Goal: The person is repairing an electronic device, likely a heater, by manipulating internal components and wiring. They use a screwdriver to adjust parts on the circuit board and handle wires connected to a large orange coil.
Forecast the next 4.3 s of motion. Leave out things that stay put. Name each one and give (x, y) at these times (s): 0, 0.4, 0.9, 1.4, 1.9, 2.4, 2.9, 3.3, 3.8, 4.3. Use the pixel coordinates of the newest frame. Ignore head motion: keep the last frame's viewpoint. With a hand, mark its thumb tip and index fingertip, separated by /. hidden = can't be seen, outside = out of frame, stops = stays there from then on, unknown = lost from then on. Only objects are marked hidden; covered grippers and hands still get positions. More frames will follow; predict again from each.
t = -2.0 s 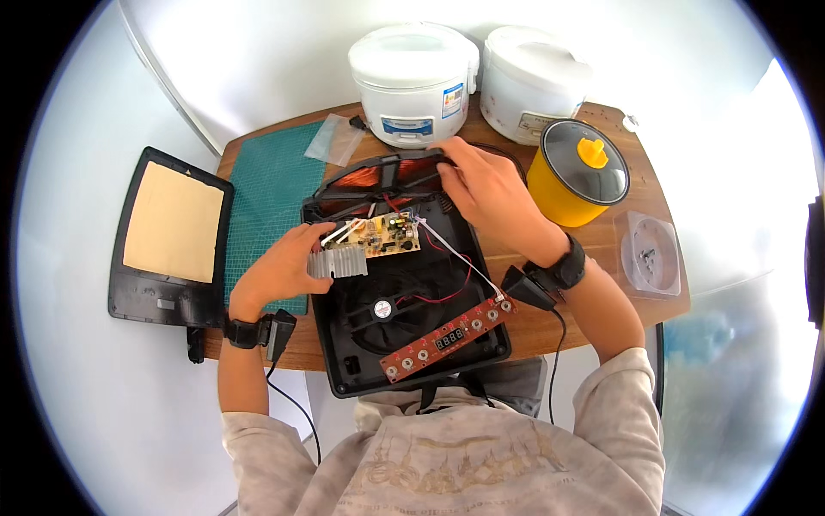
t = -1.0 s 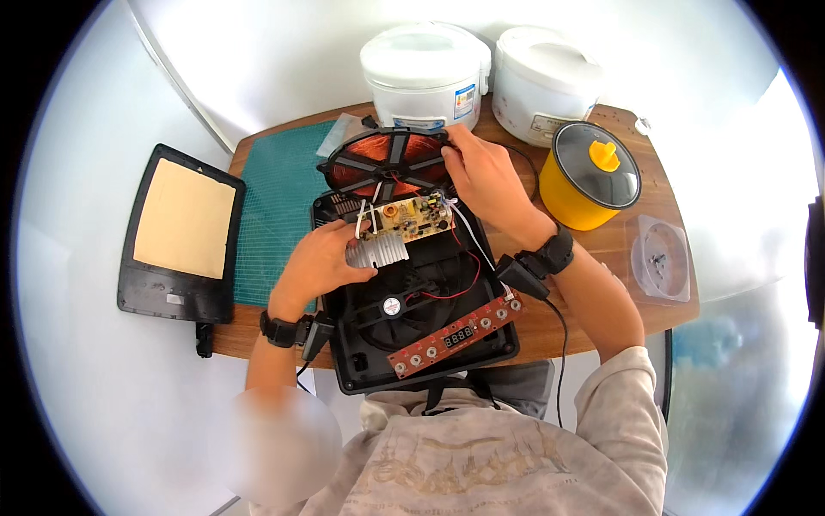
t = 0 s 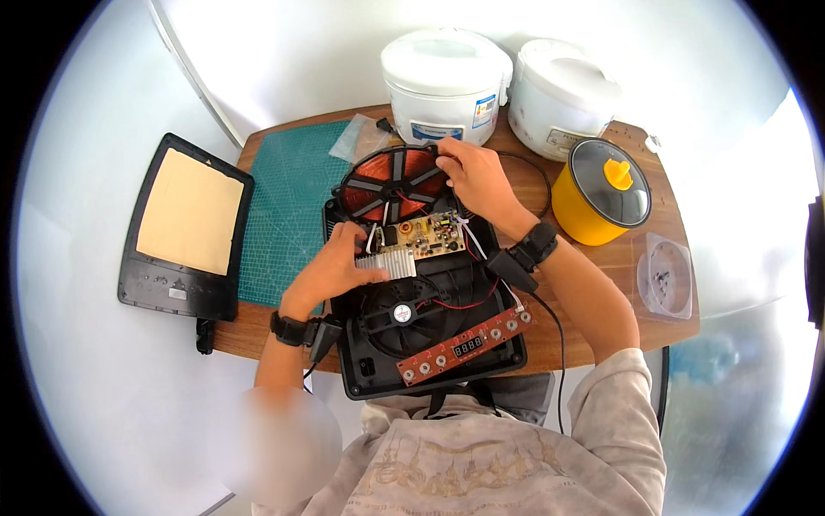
orange copper coil in round black frame: (393, 187) (397, 190) (394, 174) (398, 170) (395, 167) (391, 179) (382, 221) (384, 239) (391, 248) (391, 256)
yellow circuit board with silver heatsink: (412, 243) (408, 241) (408, 241) (405, 237) (404, 238) (407, 242) (458, 242) stops
long red control board with digital display: (467, 346) (467, 346) (467, 346) (467, 346) (467, 346) (467, 346) (468, 348) (522, 330) (550, 276) (558, 244)
left hand: (383, 271)/(361, 237) (363, 206)/(353, 191) (355, 196)/(346, 193) (361, 195)/(348, 189) (361, 194)/(348, 189) (357, 204)/(346, 197) (343, 238)/(351, 218) (331, 261)/(352, 241) (367, 219)/(378, 210) (445, 199)/(426, 202)
right hand: (440, 158)/(438, 147) (446, 168)/(443, 155) (461, 215)/(457, 194) (462, 218)/(454, 196) (461, 221)/(460, 219) (477, 222)/(479, 213) (505, 321)/(525, 303) (550, 267)/(545, 265) (518, 199)/(531, 208) (516, 177)/(523, 166)

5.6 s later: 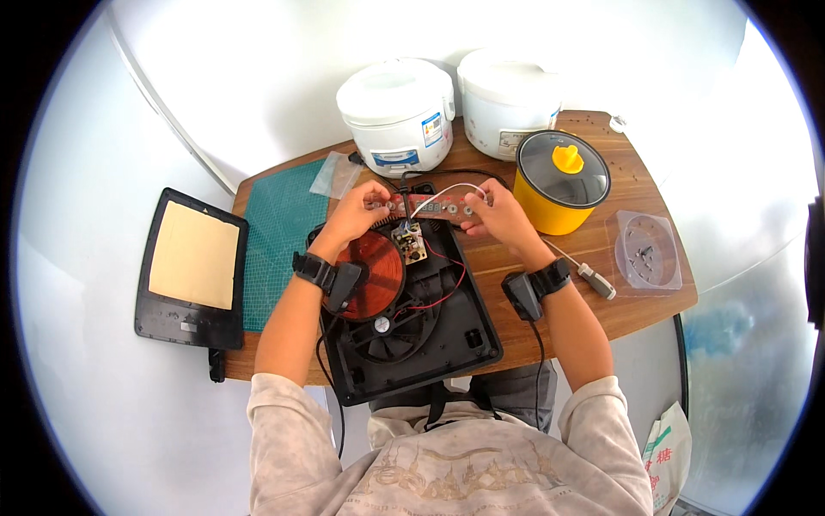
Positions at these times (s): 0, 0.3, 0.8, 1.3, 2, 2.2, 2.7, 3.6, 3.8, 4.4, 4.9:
long red control board with digital display: (420, 206) (410, 212) (391, 216) (388, 214) (300, 226) (285, 254) (334, 366) (411, 355) stops
left hand: (389, 210)/(387, 202) (368, 211)/(365, 204) (346, 216)/(346, 210) (352, 219)/(356, 214) (258, 232)/(266, 222) (233, 269)/(235, 250) (271, 376)/(262, 370) (363, 362)/(360, 348) (361, 366)/(362, 355) (350, 357)/(349, 340) (329, 300)/(329, 266)
right hand: (467, 194)/(472, 199) (449, 206)/(456, 208) (418, 195)/(431, 188) (403, 228)/(418, 229) (424, 204)/(428, 212) (426, 206)/(431, 216) (473, 240)/(471, 237) (475, 343)/(476, 317) (473, 340)/(476, 321) (484, 307)/(486, 295) (444, 263)/(436, 242)

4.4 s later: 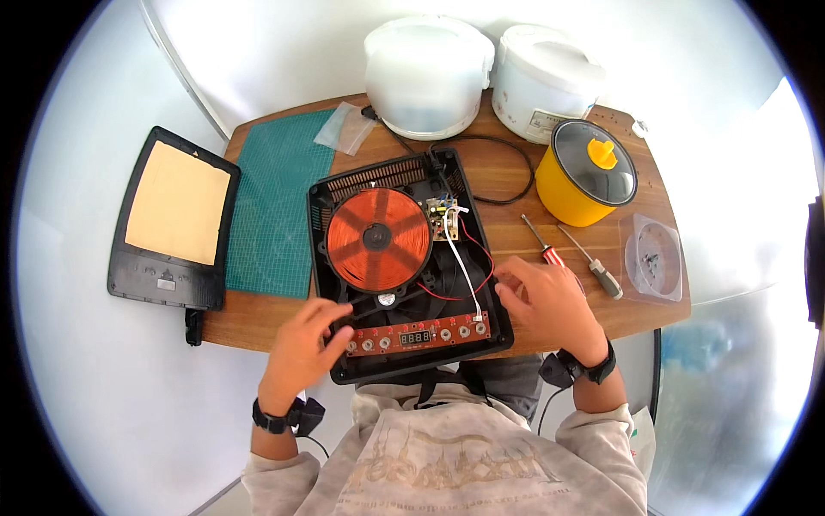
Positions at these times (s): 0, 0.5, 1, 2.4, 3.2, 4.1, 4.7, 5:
orange copper coil in round black frame: (378, 237) (375, 234) (376, 235) (369, 190) (378, 182) (367, 191) (362, 189) (374, 185)
yellow circuit board with silver heatsink: (441, 221) (437, 215) (429, 213) (384, 231) (392, 224) (390, 232) (384, 230) (384, 228)
left hand: (346, 330)/(346, 311) (326, 264)/(330, 225) (338, 236)/(328, 206) (329, 192)/(337, 174) (335, 176)/(340, 168) (327, 180)/(331, 175) (322, 190)/(325, 185) (327, 185)/(329, 178)
right hand: (501, 290)/(504, 278) (459, 237)/(453, 213) (448, 247)/(450, 220) (439, 237)/(429, 211) (452, 225)/(425, 184) (441, 232)/(419, 191) (458, 208)/(447, 175) (434, 158)/(438, 150)

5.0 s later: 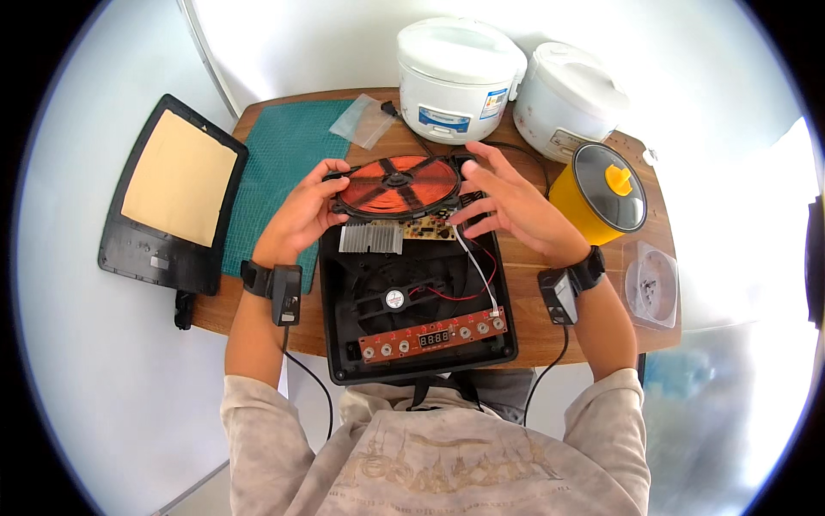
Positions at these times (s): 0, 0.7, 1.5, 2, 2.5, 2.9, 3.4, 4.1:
orange copper coil in round black frame: (398, 184) (402, 167) (417, 157) (421, 157) (420, 155) (420, 149) (418, 154) (417, 155)
yellow circuit board with silver heatsink: (400, 232) (400, 232) (407, 223) (410, 224) (407, 224) (408, 216) (411, 224) (414, 225)
left hand: (344, 178)/(347, 170) (321, 181)/(318, 173) (373, 226)/(377, 203) (382, 234)/(378, 208) (377, 225)/(375, 204) (379, 218)/(375, 195) (386, 224)/(381, 207) (366, 266)/(363, 236)
right hand: (465, 166)/(464, 157) (446, 175)/(454, 161) (460, 162)/(464, 155) stops

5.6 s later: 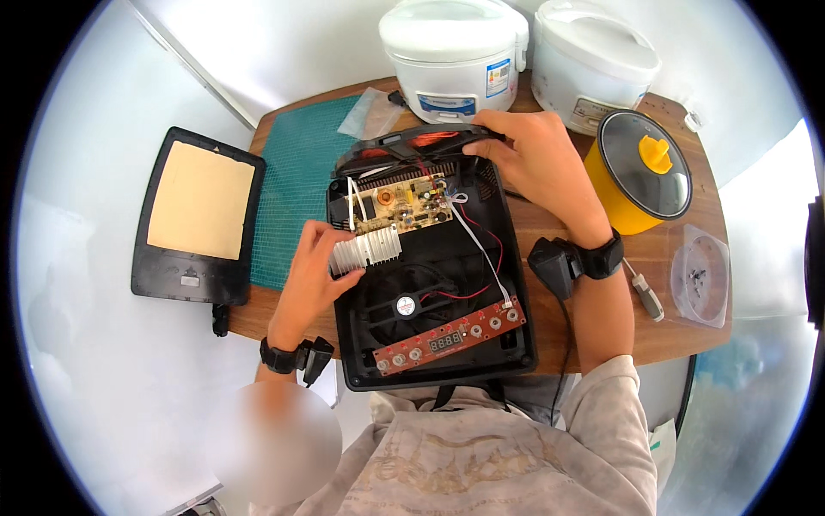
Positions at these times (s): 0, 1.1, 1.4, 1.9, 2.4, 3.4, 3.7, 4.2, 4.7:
orange copper coil in round black frame: (412, 144) (411, 145) (414, 146) (417, 142) (419, 137) (424, 123) stops
left hand: (357, 275)/(349, 238) (359, 238)/(350, 226) (352, 231)/(345, 226) (359, 248)/(340, 222) (344, 228)/(341, 222) (353, 247)/(344, 219) (339, 227)/(335, 213) (330, 217)/(334, 217) (342, 230)/(341, 218)
right hand: (472, 144)/(475, 127) (491, 140)/(488, 125) (490, 139)/(487, 119) (494, 137)/(492, 113) (489, 135)/(492, 108) (489, 129)/(501, 112) (489, 127)/(501, 111) (488, 128)/(503, 114) (492, 133)/(503, 115)

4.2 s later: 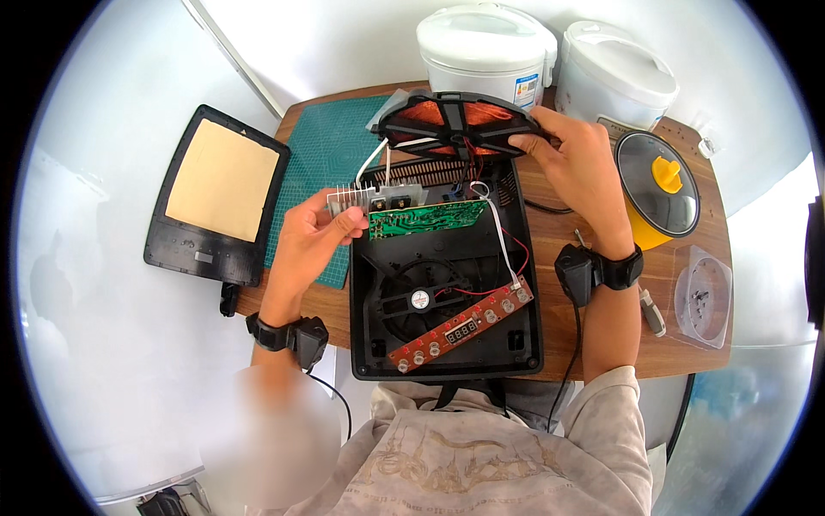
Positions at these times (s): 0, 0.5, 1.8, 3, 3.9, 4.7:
orange copper coil in round black frame: (456, 126) (458, 129) (464, 168) (469, 170) stops
yellow circuit board with silver heatsink: (412, 213) (414, 216) (437, 235) (439, 233) stops
left hand: (358, 206)/(359, 207) (366, 220)/(366, 209) (408, 278)/(399, 208) (401, 272)/(412, 218) (415, 266)/(421, 214) (415, 266)/(421, 214)
right hand: (514, 136)/(529, 124) (517, 141)/(529, 126) (526, 167)/(530, 149) (526, 166)/(534, 157) stops

